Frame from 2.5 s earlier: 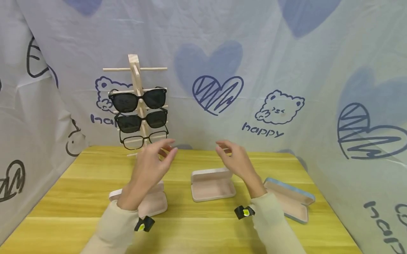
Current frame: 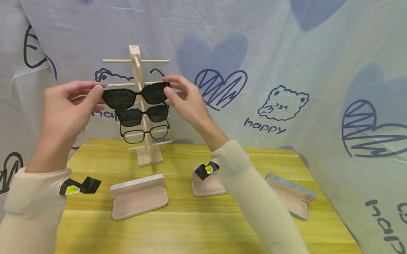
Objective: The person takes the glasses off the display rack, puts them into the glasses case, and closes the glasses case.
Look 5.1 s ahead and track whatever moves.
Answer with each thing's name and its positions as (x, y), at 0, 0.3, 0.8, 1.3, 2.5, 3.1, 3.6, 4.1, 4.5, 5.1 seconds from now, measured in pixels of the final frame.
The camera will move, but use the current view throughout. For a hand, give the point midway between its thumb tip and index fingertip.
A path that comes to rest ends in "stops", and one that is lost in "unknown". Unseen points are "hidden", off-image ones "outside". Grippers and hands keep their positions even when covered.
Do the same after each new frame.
black sunglasses with rounded lenses: (137, 95) (147, 111) (183, 140) (199, 165) (206, 176) (204, 176) (204, 177) (204, 178) (201, 178) (199, 181)
left hand: (107, 90) (117, 106) (153, 132) (171, 149) (181, 160) (181, 161) (181, 162) (181, 163) (178, 164) (180, 171)
right hand: (164, 86) (177, 96) (208, 119) (220, 144) (225, 158) (223, 162) (221, 166) (220, 167) (217, 167) (215, 169)

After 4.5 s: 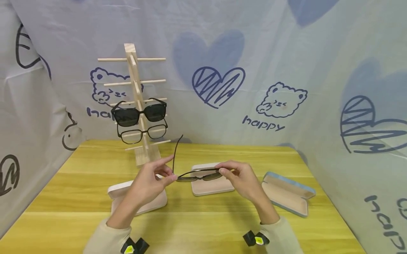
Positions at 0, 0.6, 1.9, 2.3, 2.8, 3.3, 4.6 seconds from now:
black sunglasses with rounded lenses: (199, 177) (197, 180) (191, 184) (186, 187) (178, 189) (164, 192) (141, 199)
left hand: (176, 164) (178, 171) (173, 179) (168, 181) (160, 183) (144, 186) (122, 195)
right hand: (215, 166) (213, 168) (207, 172) (202, 174) (194, 175) (183, 177) (164, 185)

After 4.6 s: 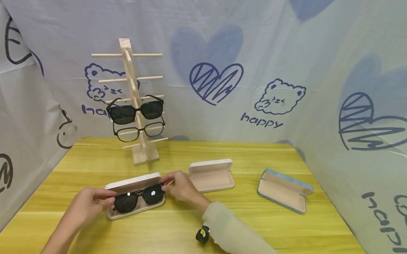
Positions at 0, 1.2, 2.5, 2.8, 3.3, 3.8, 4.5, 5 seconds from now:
left hand: (119, 194) (117, 197) (109, 181) (114, 181) (115, 181) (116, 182) (119, 185) (118, 190)
right hand: (162, 183) (160, 185) (161, 175) (158, 174) (157, 173) (158, 175) (158, 179) (158, 182)

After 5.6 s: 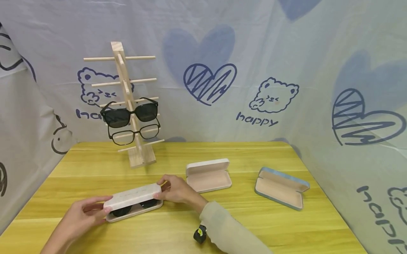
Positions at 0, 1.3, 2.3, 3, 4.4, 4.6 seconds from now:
left hand: (116, 199) (118, 202) (102, 136) (105, 111) (109, 111) (109, 111)
right hand: (157, 189) (159, 193) (177, 133) (168, 111) (159, 106) (160, 105)

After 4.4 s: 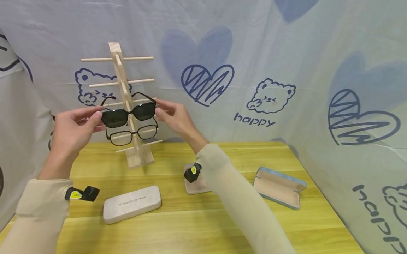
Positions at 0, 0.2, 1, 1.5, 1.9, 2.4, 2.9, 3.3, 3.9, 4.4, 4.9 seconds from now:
black sunglasses with squarish lenses: (130, 114) (130, 114) (134, 125) (149, 134) (160, 141) (173, 153) (182, 164) (187, 167) (189, 175) stops
left hand: (106, 111) (107, 112) (109, 125) (122, 131) (135, 137) (148, 148) (159, 157) (164, 158) (165, 165) stops
right hand: (157, 106) (158, 105) (162, 110) (174, 118) (185, 126) (196, 138) (203, 150) (206, 154) (207, 160) (205, 163) (203, 167)

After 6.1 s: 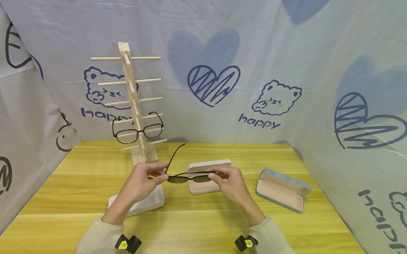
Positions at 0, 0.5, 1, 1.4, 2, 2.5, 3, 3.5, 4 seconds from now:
black sunglasses with squarish lenses: (190, 179) (190, 179) (190, 179) (191, 181) (193, 181) (194, 182) (199, 180) (205, 178) (210, 179)
left hand: (169, 169) (169, 169) (171, 170) (173, 173) (174, 176) (176, 176) (180, 175) (185, 173) (190, 174)
right hand: (206, 171) (206, 170) (206, 170) (207, 171) (208, 170) (210, 171) (214, 170) (221, 165) (225, 167)

